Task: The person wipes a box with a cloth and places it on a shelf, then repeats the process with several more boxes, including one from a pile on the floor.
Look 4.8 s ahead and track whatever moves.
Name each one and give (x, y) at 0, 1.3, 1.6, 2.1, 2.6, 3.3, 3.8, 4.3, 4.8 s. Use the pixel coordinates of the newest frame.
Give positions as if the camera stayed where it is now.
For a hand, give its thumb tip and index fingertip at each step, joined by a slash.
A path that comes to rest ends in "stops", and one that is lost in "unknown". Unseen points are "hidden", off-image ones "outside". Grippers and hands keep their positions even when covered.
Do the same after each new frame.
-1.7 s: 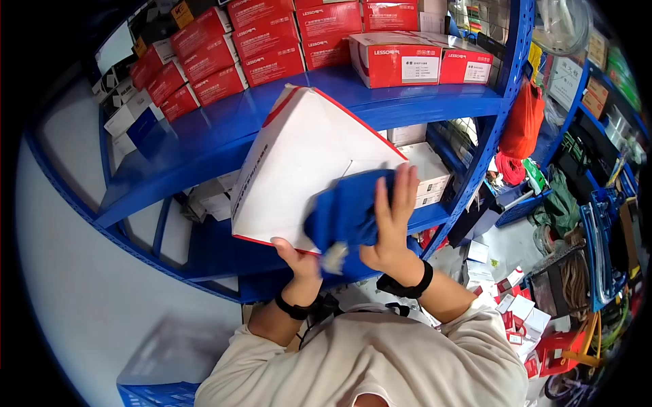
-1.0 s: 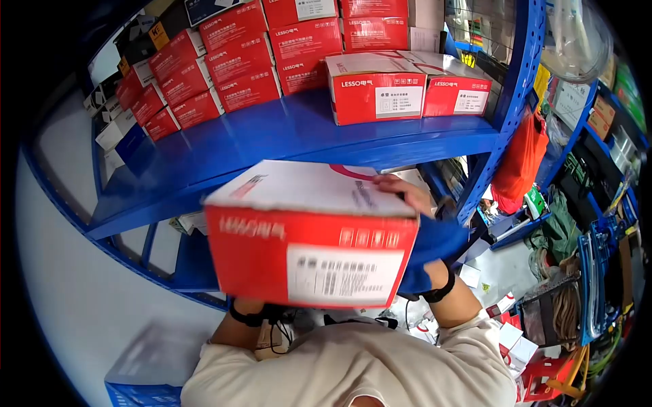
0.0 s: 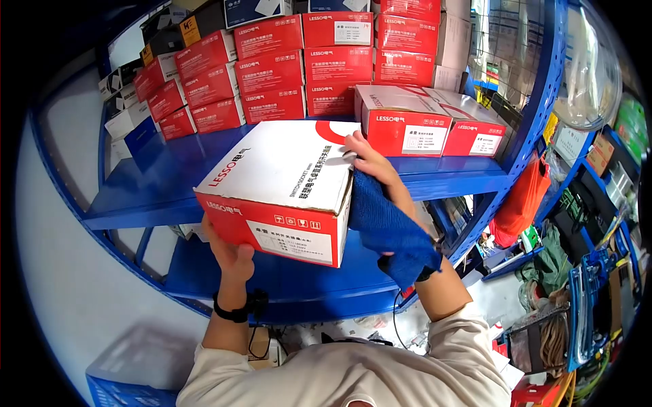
red and white LESSO box: (283, 191) (287, 174) (289, 171) (307, 155) (320, 136) (320, 125) (328, 129) (327, 126) (332, 124)
blue cloth: (392, 229) (373, 246) (385, 227) (410, 242) (449, 267) (439, 272) (440, 277) (455, 277) (446, 274)
left hand: (247, 248)/(212, 201) (260, 213)/(233, 174) (268, 200)/(240, 165) (287, 163)/(253, 138) (306, 132)/(270, 119) (307, 119)/(274, 110) (353, 148)/(336, 109) (379, 142)/(348, 109) (363, 131)/(354, 125)
right hand: (349, 241)/(356, 166) (339, 224)/(357, 152) (343, 198)/(356, 138) (388, 217)/(388, 192) (435, 246)/(427, 233) (419, 257)/(408, 249) (422, 263)/(411, 256) (441, 259)/(431, 253) (429, 256)/(423, 252)

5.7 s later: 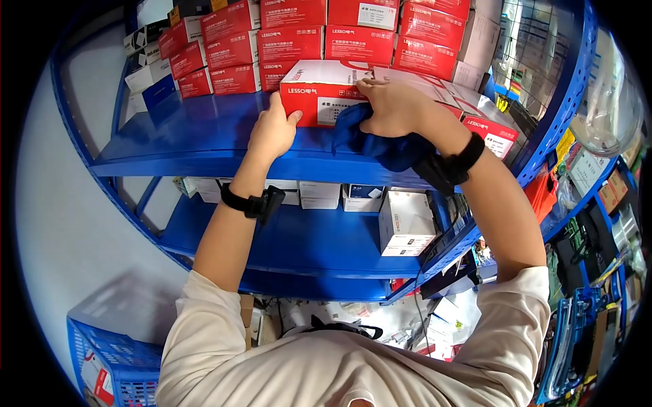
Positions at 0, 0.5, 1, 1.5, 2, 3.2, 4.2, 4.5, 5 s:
red and white LESSO box: (324, 93) (323, 93) (326, 94) (329, 96) (337, 101) stops
blue cloth: (377, 139) (373, 142) (373, 151) (393, 175) (404, 268) (351, 362) outside outside outside
left hand: (297, 109)/(281, 96) (294, 109)/(281, 97) (294, 110)/(282, 96) (299, 100)/(272, 81) (383, 261)/(380, 253) (357, 335)/(370, 321) outside outside outside
right hand: (366, 123)/(365, 84) (359, 120)/(367, 94) (364, 130)/(366, 84) (408, 170)/(405, 135) (430, 253)/(427, 255) (371, 390)/(388, 400) outside outside outside

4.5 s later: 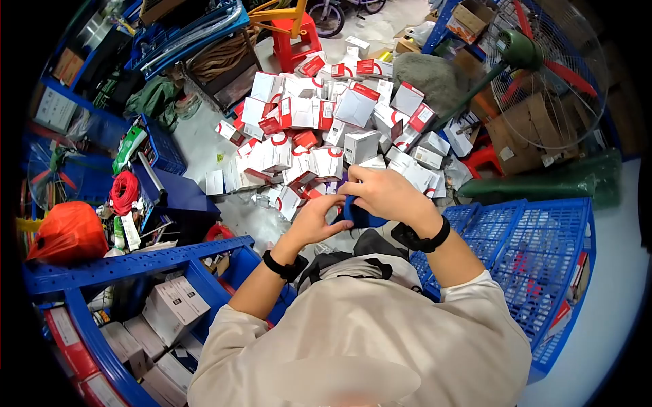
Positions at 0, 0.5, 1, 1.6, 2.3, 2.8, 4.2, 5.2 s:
blue cloth: (359, 212) (332, 195) (384, 165) (411, 118) (399, 107) (397, 116) (355, 174) (316, 194)
red and white LESSO box: (388, 121) (388, 121) (388, 121) (388, 121) (388, 121) (388, 121) (385, 119) (394, 74)
left hand: (349, 221)/(344, 192) (316, 185)/(318, 180) (378, 153)/(370, 151) (404, 116)/(403, 117) (388, 109)/(386, 103) (385, 117)/(381, 112) (352, 170)/(340, 168) (312, 197)/(301, 190)
right hand: (355, 203)/(346, 191) (363, 207)/(357, 201) (396, 149)/(399, 139) (420, 117)/(414, 103) (403, 100)/(404, 108) (402, 106)/(396, 98) (403, 117)/(394, 128) (456, 96)/(417, 89)

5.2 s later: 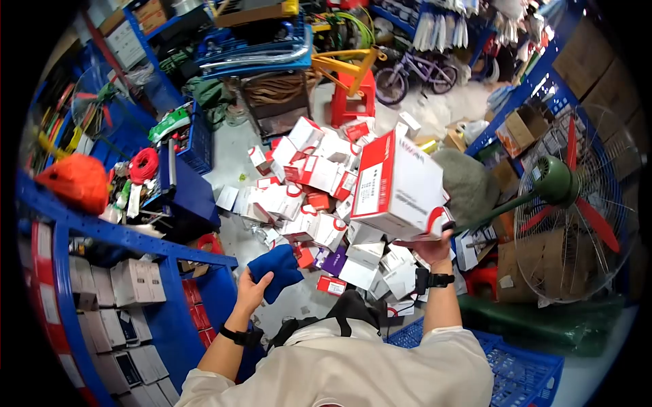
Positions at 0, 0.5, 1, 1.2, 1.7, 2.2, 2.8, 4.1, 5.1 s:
blue cloth: (276, 270) (159, 344) (167, 369) (166, 356) (168, 347) (169, 352) (167, 326) (198, 390) (185, 379)
red and white LESSO box: (399, 185) (182, 282) (170, 353) (177, 352) (175, 337) (161, 344) (175, 346) (193, 378) (175, 375)
left hand: (271, 270)/(266, 259) (146, 354)/(150, 341) (168, 361)/(159, 358) (177, 341)/(165, 336) (176, 344)/(167, 343) (171, 359)/(165, 360) (173, 359)/(168, 360) (197, 396)/(196, 386) (172, 385)/(173, 387)
right hand: (451, 229)/(417, 207) (212, 278)/(202, 264) (174, 344)/(168, 327) (182, 341)/(175, 327) (173, 325)/(173, 318) (165, 349)/(155, 344) (157, 327)/(155, 316) (202, 389)/(190, 390) (190, 368)/(175, 373)

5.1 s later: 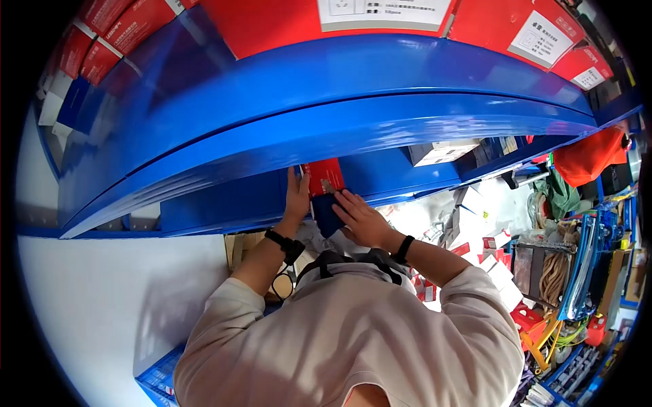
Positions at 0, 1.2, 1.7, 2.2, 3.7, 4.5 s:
blue cloth: (327, 214) (360, 177) (306, 184) (340, 178) (309, 186) (265, 197)
red and white LESSO box: (324, 183) (329, 178) (332, 183) (304, 194) (285, 192) (271, 199)
left hand: (305, 171)/(297, 159) (326, 200)/(313, 151) (286, 183)/(294, 171) (303, 213)/(280, 164) (283, 217)/(277, 199) (268, 216)/(245, 183)
right hand: (345, 226)/(337, 201) (356, 204)/(356, 178) (301, 218)/(288, 197) (336, 186)/(338, 164) (318, 184)/(323, 166) (268, 196)/(272, 167)

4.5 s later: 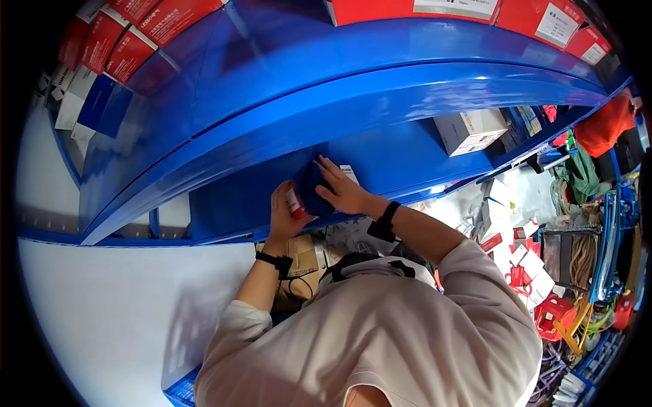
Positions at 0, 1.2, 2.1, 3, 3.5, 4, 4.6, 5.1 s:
blue cloth: (316, 188) (325, 182) (342, 210) (380, 153) stops
red and white LESSO box: (318, 193) (305, 200) (297, 186) (358, 216) (549, 194) (619, 140) hidden hidden
left hand: (315, 211)/(291, 178) (286, 191)/(319, 185) (271, 198)/(299, 185) (303, 190)/(343, 186) (505, 188)/(512, 185) unknown
right hand: (318, 188)/(318, 160) (352, 212)/(354, 210) (341, 228)/(335, 222) (402, 244)/(395, 165) (583, 228)/(585, 187) unknown

